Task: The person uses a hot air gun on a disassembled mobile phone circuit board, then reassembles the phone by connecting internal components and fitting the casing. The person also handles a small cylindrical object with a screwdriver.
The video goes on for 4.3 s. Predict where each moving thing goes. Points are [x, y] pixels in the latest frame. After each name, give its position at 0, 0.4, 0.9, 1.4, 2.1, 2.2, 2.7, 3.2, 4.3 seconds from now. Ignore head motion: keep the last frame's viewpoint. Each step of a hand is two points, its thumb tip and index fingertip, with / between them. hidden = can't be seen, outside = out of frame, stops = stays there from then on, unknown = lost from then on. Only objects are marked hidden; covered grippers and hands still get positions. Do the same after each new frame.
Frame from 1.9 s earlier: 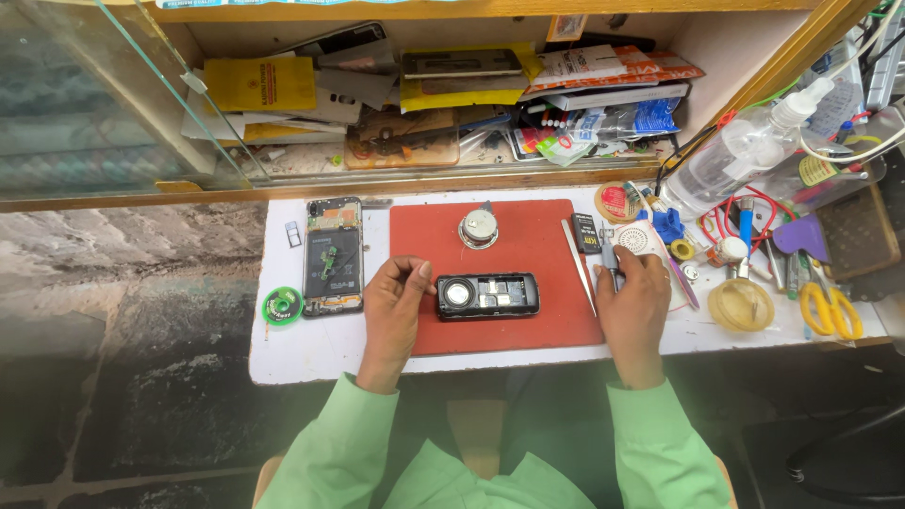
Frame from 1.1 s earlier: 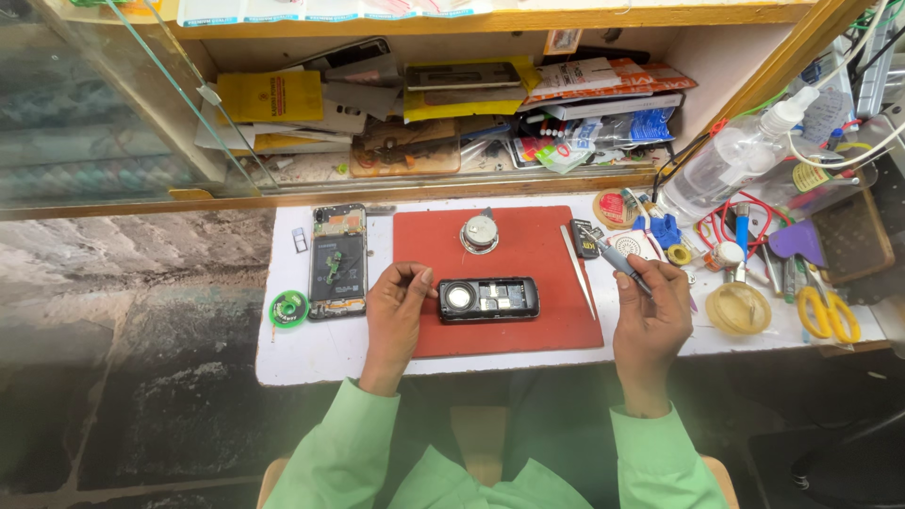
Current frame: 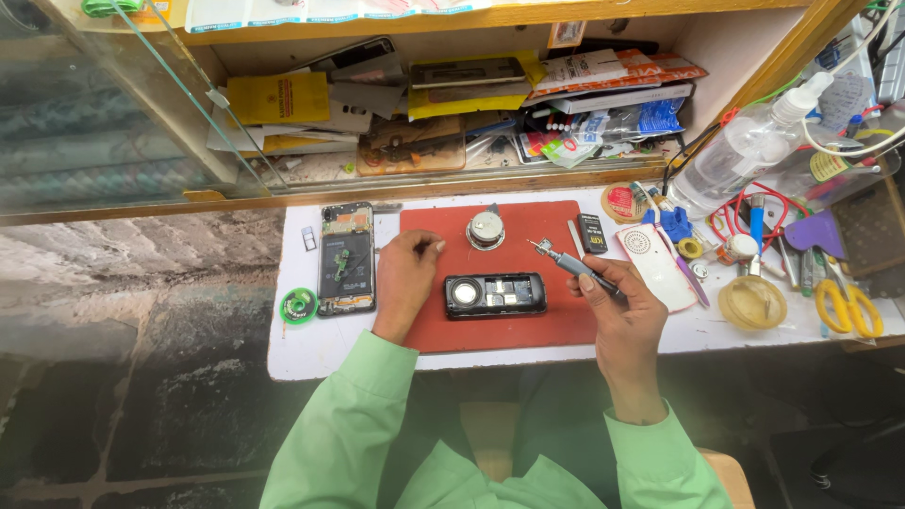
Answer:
grey precision screwdriver: [574, 266] [565, 265] [558, 248] [550, 251] [548, 252] [547, 251] hidden hidden hidden
left hand: [441, 243]/[437, 242] [439, 242]/[435, 240] [456, 239]/[440, 226] [494, 247]/[473, 218] [498, 250]/[478, 218] [497, 253]/[479, 217] [500, 260]/[484, 221] [499, 255]/[482, 220] [501, 262]/[481, 222]
right hand: [585, 281]/[587, 258] [576, 281]/[577, 260] [562, 257]/[567, 241] [557, 259]/[561, 247] [552, 262]/[557, 247] [553, 261]/[558, 247] [538, 245]/[539, 232] [499, 232]/[501, 216] [515, 232]/[514, 222]

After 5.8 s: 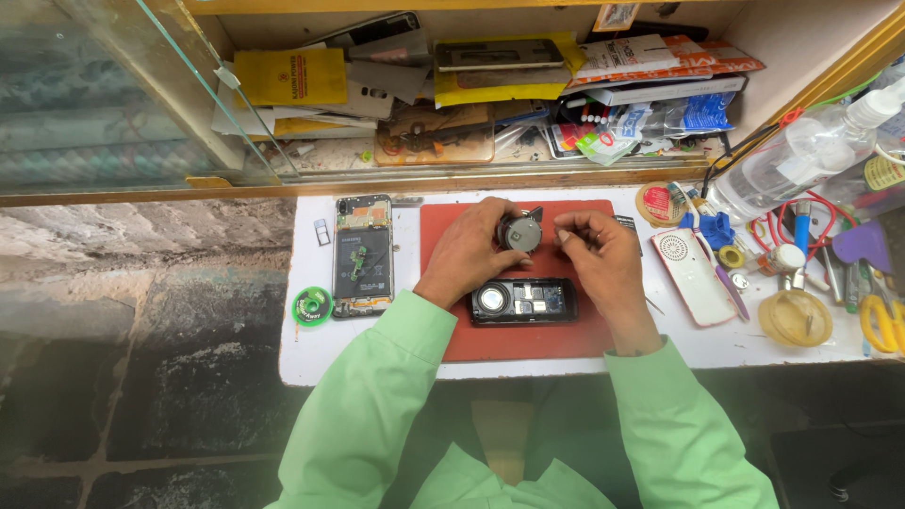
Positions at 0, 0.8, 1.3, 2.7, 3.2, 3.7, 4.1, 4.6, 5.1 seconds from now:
small round metal motor: [520, 233] [517, 224] [523, 213] [523, 222] [524, 225] [514, 214] [513, 216] [516, 219] [515, 225]
left hand: [529, 263]/[513, 216] [524, 245]/[508, 209] [523, 231]/[519, 198] [516, 241]/[519, 210] [522, 247]/[522, 215] [517, 238]/[508, 203] [518, 241]/[509, 206] [520, 241]/[511, 209] [522, 249]/[513, 209]
right hand: [563, 236]/[558, 224] [564, 239]/[561, 228] [558, 228]/[554, 217] [548, 221]/[545, 212] [549, 221]/[547, 215] [597, 210]/[601, 206] [578, 225]/[578, 222] [561, 216]/[559, 205] [538, 222]/[533, 210]

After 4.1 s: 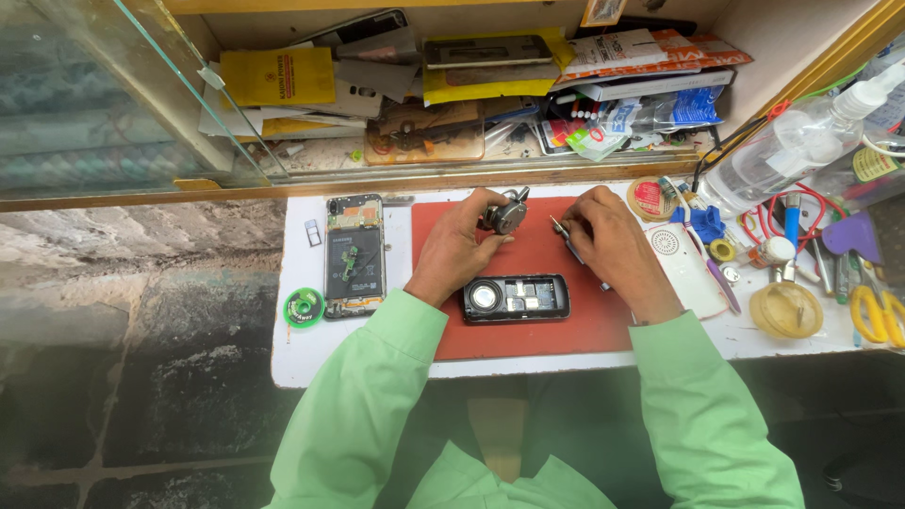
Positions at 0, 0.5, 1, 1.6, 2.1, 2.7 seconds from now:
small round metal motor: [506, 215] [509, 218] [508, 224] [509, 235] [499, 226] [489, 222]
left hand: [511, 240]/[502, 204] [513, 240]/[504, 208] [516, 248]/[506, 208] [515, 258]/[512, 220] [505, 254]/[497, 211] [495, 242]/[478, 208]
right hand: [571, 223]/[572, 220] [554, 214]/[552, 203] [531, 221]/[526, 208] [531, 228]/[537, 219] [566, 215]/[575, 211] [577, 229]/[579, 223]

